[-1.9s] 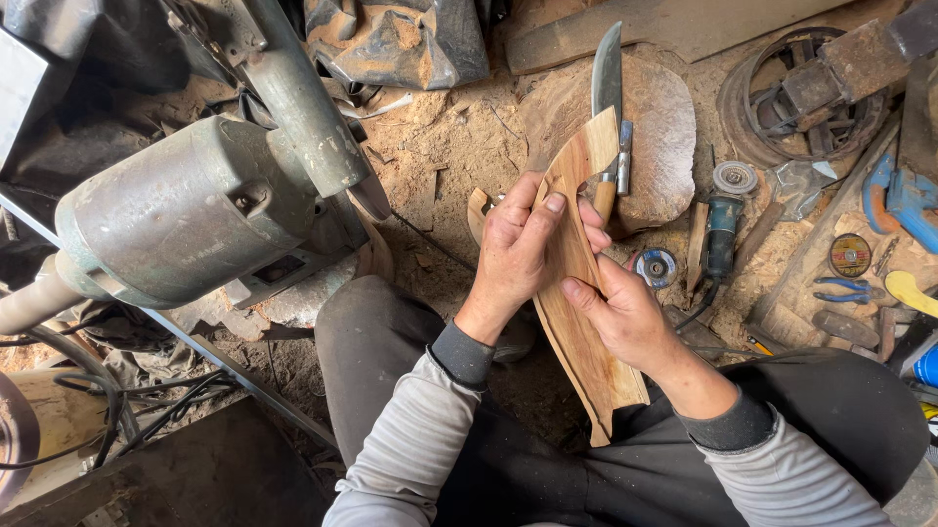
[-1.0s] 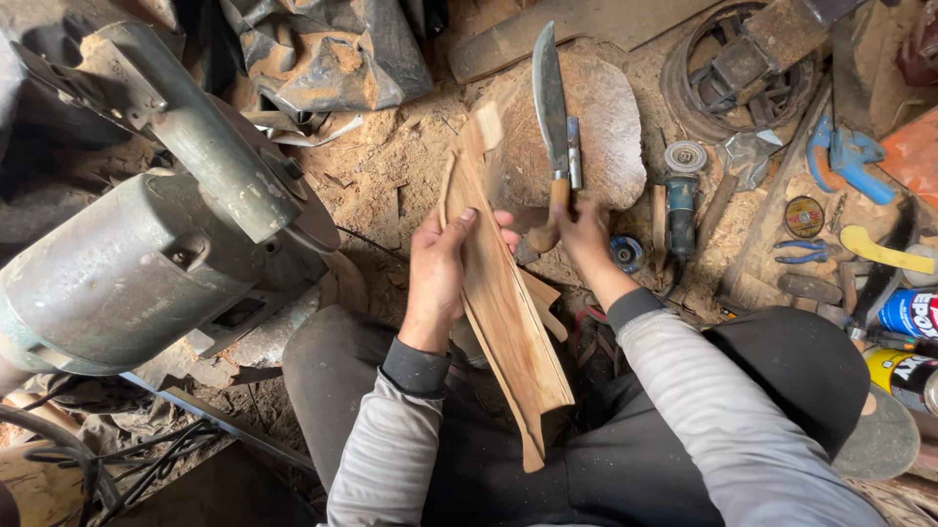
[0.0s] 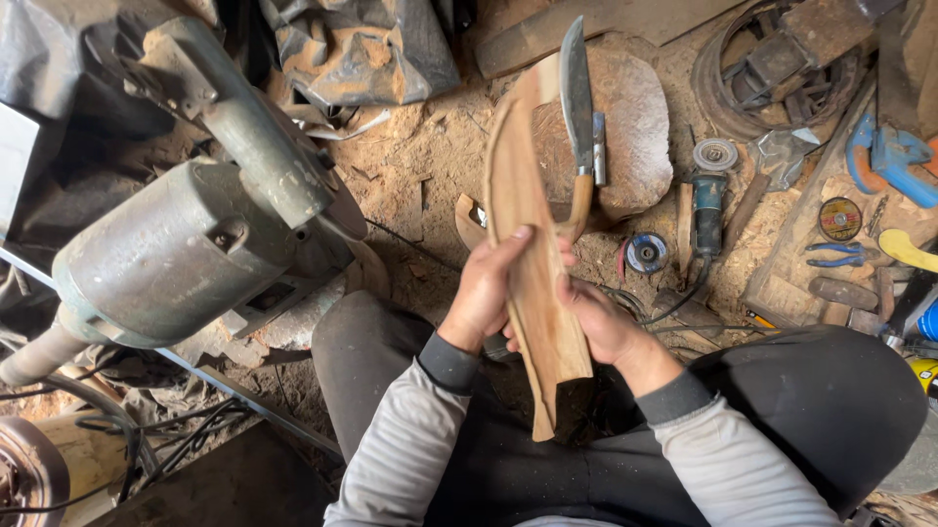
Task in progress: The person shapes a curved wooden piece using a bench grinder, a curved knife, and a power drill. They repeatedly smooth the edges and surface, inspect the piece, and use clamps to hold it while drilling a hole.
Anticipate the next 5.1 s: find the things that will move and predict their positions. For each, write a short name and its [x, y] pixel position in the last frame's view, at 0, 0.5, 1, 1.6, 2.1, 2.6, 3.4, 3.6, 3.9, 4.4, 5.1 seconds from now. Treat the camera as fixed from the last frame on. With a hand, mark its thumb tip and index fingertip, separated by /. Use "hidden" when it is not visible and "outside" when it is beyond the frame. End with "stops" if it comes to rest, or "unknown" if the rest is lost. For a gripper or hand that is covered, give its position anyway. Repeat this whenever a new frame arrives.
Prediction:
hollowed curved wooden sheath half: [531, 249] [479, 257] [459, 197] [529, 227] [513, 203] [496, 206] [497, 201] [495, 194] [496, 191] [518, 219] [558, 232]
flat curved wooden sheath half with a knot: [536, 273] [529, 268] [513, 209] [520, 188] [501, 192] [489, 209] hidden hidden hidden [510, 223] [549, 233]
left hand: [520, 217]/[552, 217] [466, 215]/[481, 211] [429, 181]/[453, 173] [537, 211]/[526, 195] [505, 193]/[496, 187] [511, 210]/[532, 197] [515, 201]/[523, 171] [516, 204]/[524, 176] [517, 204]/[526, 179] [489, 173]/[530, 176] [498, 65]/[522, 42]
right hand: [566, 285]/[519, 300] [535, 291]/[566, 259] [511, 271]/[528, 242] [525, 287]/[583, 212] [524, 290]/[556, 235] [520, 305]/[545, 242] [522, 323]/[553, 253] [521, 319]/[552, 251] [521, 319]/[550, 250] [554, 308]/[563, 255] [600, 326]/[569, 282]

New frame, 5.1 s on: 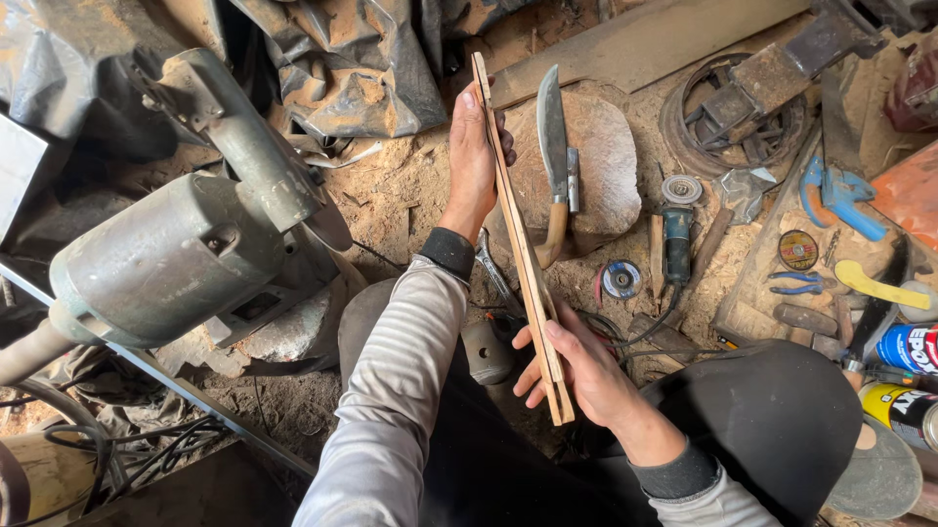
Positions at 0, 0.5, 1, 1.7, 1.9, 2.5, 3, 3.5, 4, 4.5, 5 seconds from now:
left hand: [470, 97]/[492, 79] [474, 84]/[494, 68] [475, 89]/[501, 72] [473, 88]/[497, 74] [461, 84]/[494, 89] [491, 87]/[481, 107] [485, 105]/[483, 129] [482, 96]/[485, 127] [501, 109]/[496, 115] [524, 176]/[520, 160] [516, 179]/[515, 167]
right hand: [556, 323]/[533, 288] [557, 318]/[534, 288] [557, 317]/[534, 287] [548, 321]/[528, 289] [545, 327]/[524, 294] [538, 336]/[524, 293] [556, 315]/[522, 332] [570, 283]/[531, 324] [550, 293]/[529, 339] [560, 291]/[533, 336] [559, 294]/[533, 339]

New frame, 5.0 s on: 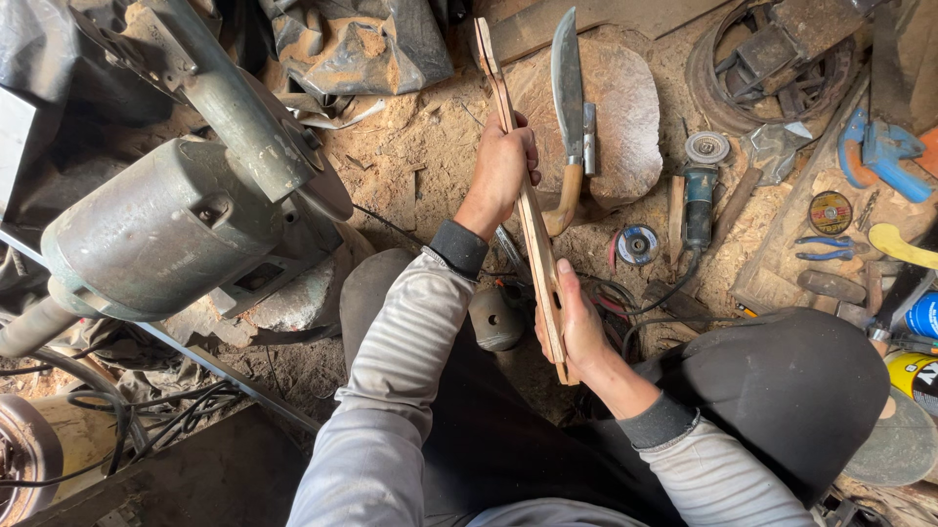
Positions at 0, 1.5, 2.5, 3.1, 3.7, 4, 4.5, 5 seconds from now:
hollowed curved wooden sheath half: [532, 208] [512, 229] [517, 207] [536, 194] [531, 196] [524, 206] [528, 207] [503, 211]
flat curved wooden sheath half with a knot: [525, 208] [505, 230] [505, 211] hidden hidden hidden hidden [490, 216]
left hand: [527, 140]/[526, 126] [481, 68]/[472, 77] [478, 57]/[487, 68] [476, 85]/[517, 57] [496, 102]/[522, 82] [516, 105]/[519, 118] [508, 86]/[513, 121] [464, 65]/[465, 96]
right hand: [571, 266]/[543, 312] [552, 288]/[530, 328] [562, 285]/[541, 298] [564, 278]/[576, 283] [554, 285]/[568, 283] [554, 285]/[557, 277] [563, 278]/[558, 281] [550, 281]/[536, 294]

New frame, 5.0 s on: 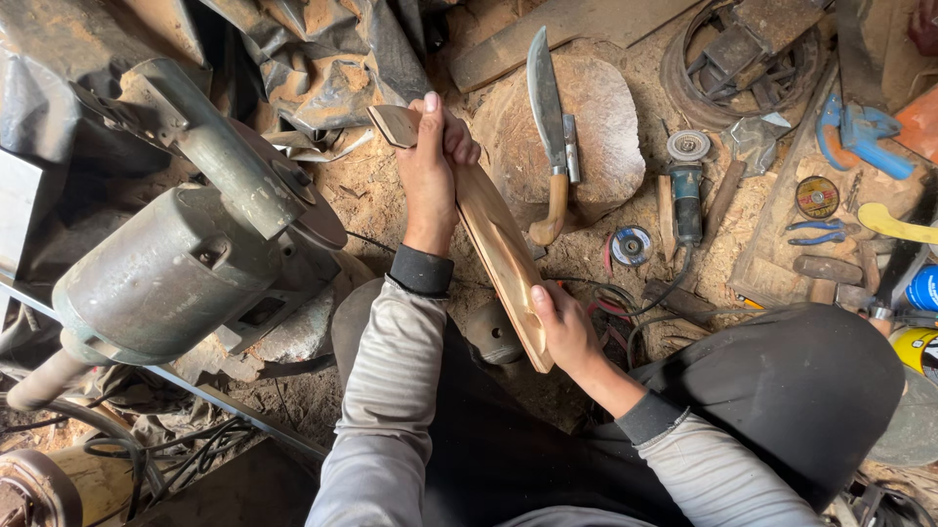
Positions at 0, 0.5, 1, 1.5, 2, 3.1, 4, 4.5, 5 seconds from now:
hollowed curved wooden sheath half: [488, 227] [493, 231] [509, 224] [528, 214] [570, 200] [489, 151] [445, 95] [440, 95] [463, 112]
flat curved wooden sheath half with a knot: [476, 233] [481, 237] [500, 227] [510, 210] [533, 200] [466, 153] hidden hidden hidden
curved knife with wooden handle: [553, 138] [553, 138] [553, 138] [553, 138] [553, 138] [553, 138] [556, 122] [682, 253] [680, 313]
left hand: [434, 96]/[439, 123] [435, 107]/[437, 129] [505, 150]/[496, 138] [499, 172]/[539, 198] [529, 169]/[547, 186] [493, 146]/[516, 134] [432, 82]/[448, 50] [419, 72]/[431, 57] [433, 88]/[449, 72]
right hand: [541, 290]/[530, 303] [543, 292]/[532, 305] [552, 273]/[535, 291] [555, 257]/[531, 264] [579, 244]/[574, 251] [514, 257]/[540, 224] [544, 163]/[545, 166] [760, 412]/[804, 387] [798, 477]/[833, 447]

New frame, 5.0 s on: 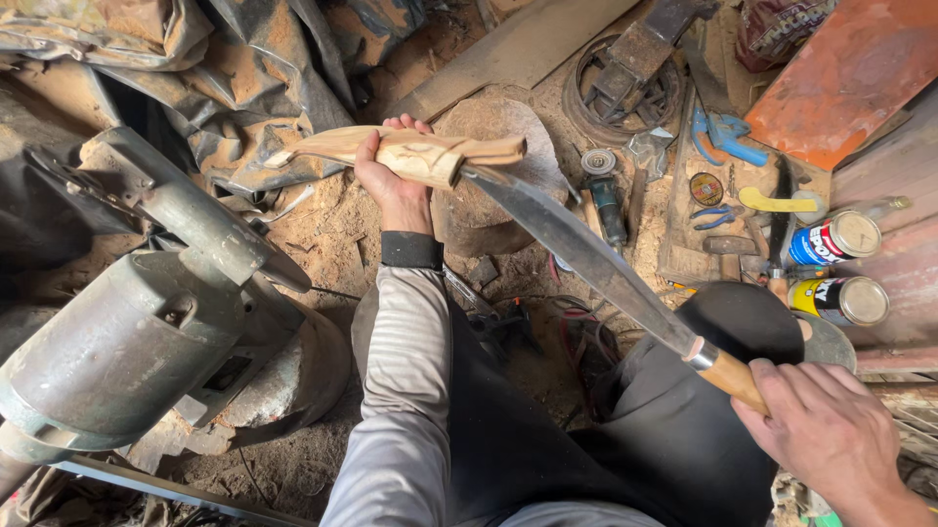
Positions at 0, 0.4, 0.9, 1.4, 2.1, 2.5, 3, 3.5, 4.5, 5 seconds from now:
hollowed curved wooden sheath half: [406, 151] [499, 158] [482, 142] [436, 124] [507, 147] [464, 132] [521, 198] [497, 245] [483, 185] [481, 174]
flat curved wooden sheath half with a knot: hidden hidden hidden hidden hidden hidden [512, 221] [476, 175] [453, 146] [430, 148]
curved knife with wooden handle: [623, 290] [567, 245] [546, 237] [516, 229] [545, 246] [556, 284] [589, 351] [557, 356] [621, 233] [537, 145]
left hand: [376, 133]/[388, 118] [495, 140]/[507, 124] [493, 141]/[508, 124] [464, 130]/[485, 125] [518, 158]/[537, 159] [482, 141]/[501, 141] [557, 220]/[576, 215] [550, 276]/[569, 259] [478, 184]/[445, 190] [456, 181]/[411, 170]
right hand: [743, 399]/[760, 364] [603, 309]/[647, 291] [560, 264]/[598, 259] [576, 299]/[597, 280] [586, 301]/[613, 289] [644, 395]/[677, 383] [690, 455]/[734, 458] [615, 419]/[654, 406] [657, 329]/[679, 333] [531, 199]/[550, 196]

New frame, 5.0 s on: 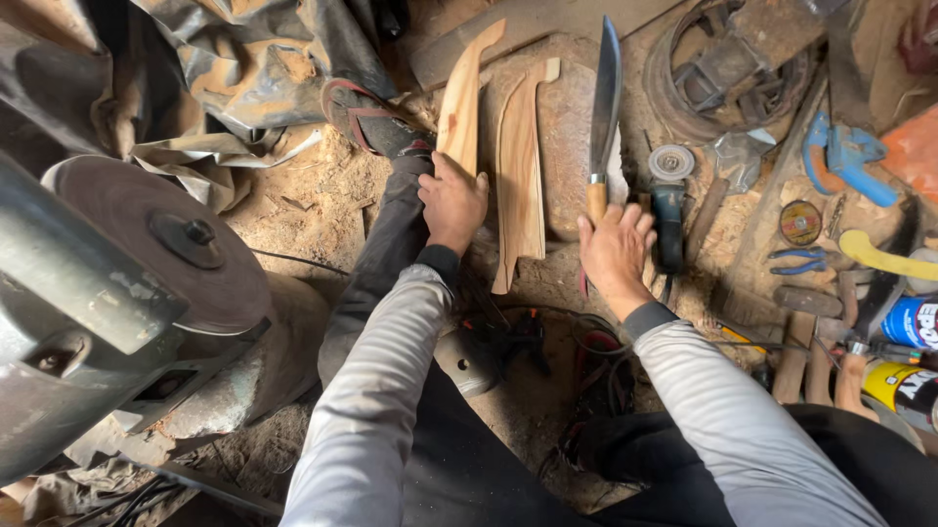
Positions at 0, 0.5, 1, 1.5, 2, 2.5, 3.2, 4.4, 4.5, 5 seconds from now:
hollowed curved wooden sheath half: [519, 173] [574, 127] [531, 262] [505, 276] [428, 325] [432, 358] [425, 368] [430, 384] [428, 391] [421, 383]
flat curved wooden sheath half with a knot: [459, 129] [491, 144] [484, 163] stops
left hand: [486, 178]/[429, 152] [499, 185]/[469, 150] [450, 177]/[486, 179] [456, 219]/[453, 219] [412, 323]/[444, 318] [186, 454]/[140, 425] [180, 420]/[151, 374] [181, 416]/[165, 381] [179, 418]/[166, 383] [285, 508]/[252, 471]
right hand: [577, 219]/[603, 217] [578, 193]/[577, 190] [574, 378]/[565, 361] [560, 393]/[558, 379] [476, 328]/[464, 290] [351, 261]/[359, 267] [341, 262]/[336, 291] [333, 291]/[313, 323] [330, 297]/[313, 329] [347, 277]/[333, 303]

